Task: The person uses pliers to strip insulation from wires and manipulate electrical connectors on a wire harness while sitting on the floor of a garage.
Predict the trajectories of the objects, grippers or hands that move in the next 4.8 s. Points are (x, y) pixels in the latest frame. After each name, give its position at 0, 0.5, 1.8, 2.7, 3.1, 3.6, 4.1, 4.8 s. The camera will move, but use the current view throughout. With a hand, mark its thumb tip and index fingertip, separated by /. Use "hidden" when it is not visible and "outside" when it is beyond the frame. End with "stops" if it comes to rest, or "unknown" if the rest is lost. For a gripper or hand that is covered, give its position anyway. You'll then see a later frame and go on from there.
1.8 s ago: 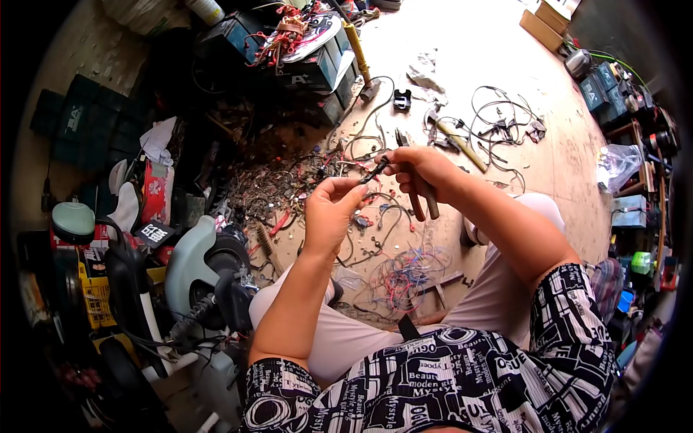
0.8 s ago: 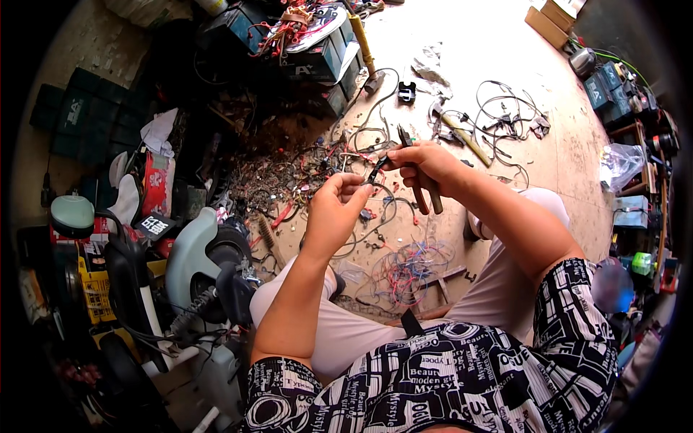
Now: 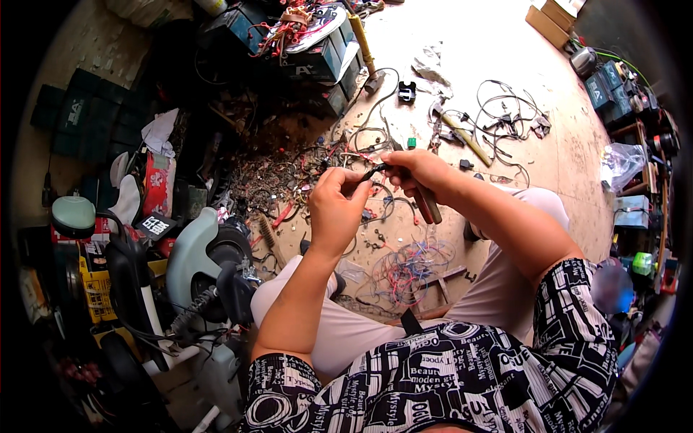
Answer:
metal pliers with dark handles: (416, 184) (415, 178) (385, 185) (393, 165) (386, 161) (435, 109) (517, 100) (403, 176)
black wire harness piece: (370, 173) (366, 168) (351, 183) (376, 180) (374, 183) (415, 110) (500, 97) hidden
left hand: (367, 182)/(360, 179) (355, 174)/(361, 179) (328, 143)/(331, 131) (343, 144)/(366, 145) (358, 157)/(359, 153) (332, 166)/(336, 161) (195, 181)/(206, 167) (355, 158)/(367, 159)
right hand: (385, 156)/(392, 173) (387, 148)/(386, 160) (362, 196)/(372, 200) (374, 168)/(377, 174) (373, 174)/(381, 183) (417, 94)/(417, 108) (508, 83)/(509, 95) (390, 178)/(398, 190)

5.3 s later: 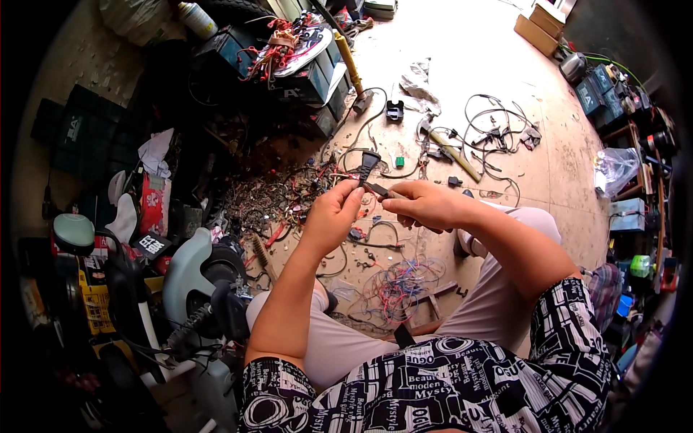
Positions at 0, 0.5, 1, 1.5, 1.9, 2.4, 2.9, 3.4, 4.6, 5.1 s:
metal pliers with dark handles: (394, 200) (397, 201) (406, 199) (411, 196) (407, 189) (402, 196) (404, 196) (420, 195) (421, 194) (429, 169)
short black power cord: (362, 181) (366, 184) (375, 185) (383, 181) (379, 172) (376, 172) (379, 175) (397, 179) (395, 177) (409, 181)
left hand: (360, 192)/(366, 192) (365, 194)/(365, 191) (373, 195)/(370, 196) (378, 192)/(375, 191) (374, 182)/(371, 179) (371, 177)/(373, 178) (373, 178)/(376, 179) (392, 183)/(393, 185) (390, 177)/(397, 181) (403, 179)/(408, 184)
right hand: (386, 204)/(393, 213) (387, 204)/(405, 218) (391, 211)/(406, 214) (396, 205)/(407, 208) (397, 199)/(407, 205) (390, 204)/(404, 217) (395, 204)/(399, 222) (408, 204)/(430, 217) (410, 201)/(421, 219) (427, 165)/(437, 185)

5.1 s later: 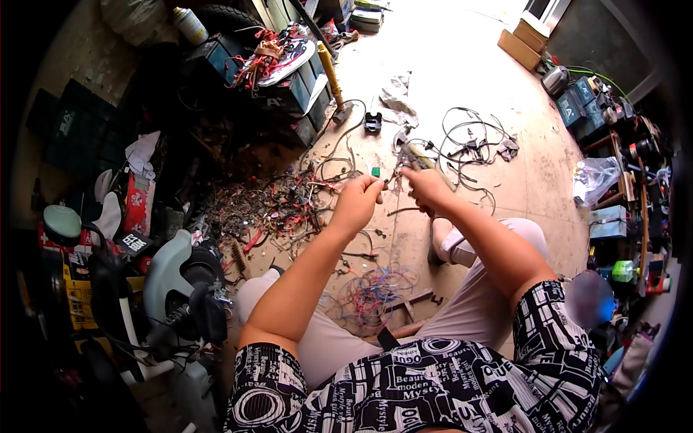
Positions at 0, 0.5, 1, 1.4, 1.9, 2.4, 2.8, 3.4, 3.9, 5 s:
metal pliers with dark handles: (405, 173) (372, 187) (353, 192) (351, 190) (354, 192) (355, 195) (363, 187) (364, 193) (378, 228) (358, 202)
short black power cord: (384, 184) (348, 189) (337, 195) (338, 197) (343, 199) (344, 202) (343, 185) (341, 193) (347, 231) (334, 210)
left hand: (378, 182)/(384, 188) (344, 175)/(345, 169) (324, 184)/(326, 175) (326, 185)/(327, 178) (330, 186)/(333, 180) (332, 190)/(334, 185) (345, 192)/(337, 184) (340, 197)/(335, 194) (347, 235)/(342, 233) (332, 202)/(335, 196)
right hand: (402, 170)/(412, 189) (370, 197)/(380, 194) (352, 201)/(366, 190) (355, 201)/(366, 187) (359, 202)/(371, 190) (360, 207)/(371, 199) (359, 195)/(370, 190) (360, 198)/(377, 200) (381, 228)/(391, 226) (360, 211)/(372, 197)

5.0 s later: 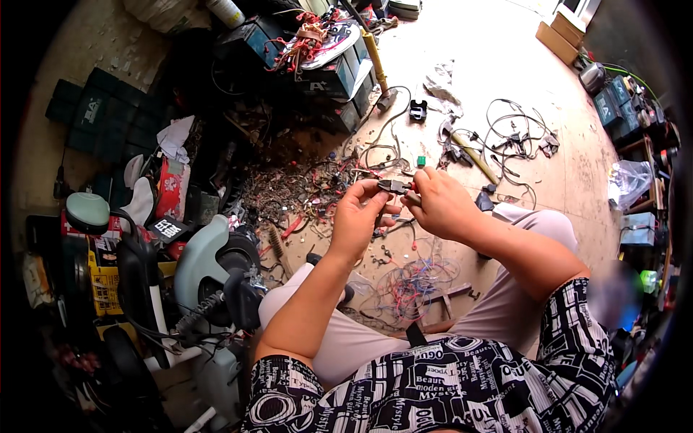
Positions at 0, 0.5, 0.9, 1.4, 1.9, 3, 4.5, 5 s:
metal pliers with dark handles: (408, 193) (409, 193) (410, 194) (407, 203) (433, 245) (410, 179) (408, 188) (405, 189)
short black power cord: (384, 200) (387, 200) (387, 199) (386, 213) (406, 249) (381, 187) (392, 197) (393, 200)
left hand: (383, 192)/(385, 185) (390, 195)/(393, 189) (389, 195)/(392, 190) (392, 209)/(389, 205) (400, 256)/(401, 251) (377, 172)/(372, 163) (371, 176)/(380, 177) (367, 177)/(376, 178)
right hand: (410, 201)/(422, 188) (412, 204)/(425, 190) (411, 203)/(426, 192) (420, 214)/(423, 209) (445, 248)/(451, 242) (409, 191)/(424, 182) (408, 197)/(425, 187) (408, 196)/(419, 189)

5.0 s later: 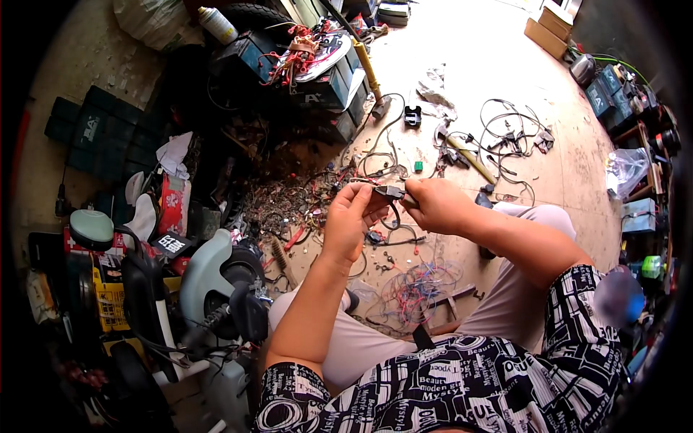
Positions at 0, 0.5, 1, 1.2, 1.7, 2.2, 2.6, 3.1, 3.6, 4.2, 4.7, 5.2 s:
metal pliers with dark handles: (403, 196) (402, 192) (421, 225) (425, 230) (413, 192) (405, 199) (403, 185) (461, 114) hidden outside outside outside
short black power cord: (391, 208) (386, 200) (396, 226) (399, 232) (391, 209) (400, 211) (400, 200) (385, 186) (407, 197) (407, 226) (409, 229) (414, 232)
left hand: (365, 187)/(374, 187) (385, 196)/(388, 196) (394, 238)/(390, 237) (396, 240)/(399, 240) (390, 212)/(399, 213) (400, 215)/(405, 218) (402, 209)/(406, 215) (384, 192)/(389, 188) (400, 193)/(407, 195) (415, 214)/(415, 209) (416, 214)/(414, 215) (419, 218)/(416, 218)
right hand: (406, 203)/(416, 195) (404, 200)/(414, 196) (435, 227)/(441, 223) (434, 232)/(444, 226) (406, 206)/(411, 205) (409, 207)/(416, 202) (416, 184)/(424, 177) (448, 119)/(446, 125) unknown

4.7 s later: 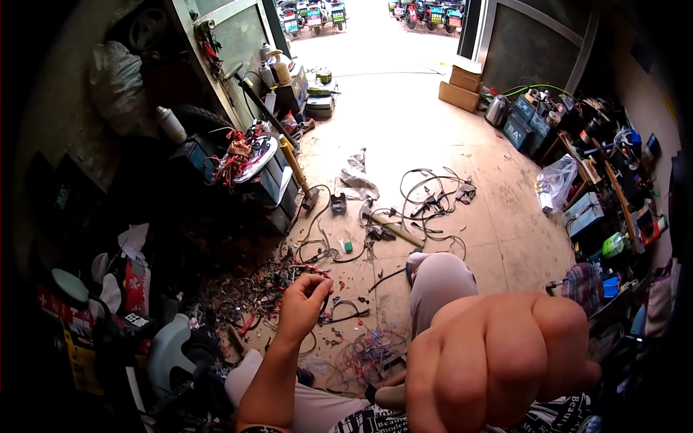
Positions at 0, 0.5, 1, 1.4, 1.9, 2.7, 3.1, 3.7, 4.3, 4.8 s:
metal pliers with dark handles: (392, 396) (397, 394) (421, 235) (319, 263) (316, 266) (318, 267) (317, 267) (318, 267) stops
short black power cord: (326, 294) (331, 297) (308, 274) (295, 267) (300, 271) (304, 275) (304, 274) (305, 275) (306, 276) (310, 286)
left hand: (328, 282)/(329, 284) (332, 285)/(332, 286) (283, 263)/(289, 261) (264, 262)/(273, 259) (274, 263)/(282, 261) stops
right hand: (616, 372)/(565, 402) (602, 376)/(554, 401) (413, 236)/(336, 247) (324, 276)/(318, 256) (324, 276)/(315, 252) (325, 277)/(314, 251) (327, 277)/(316, 251) (327, 278)/(317, 252) (325, 277)/(331, 265) (319, 280)/(328, 269)

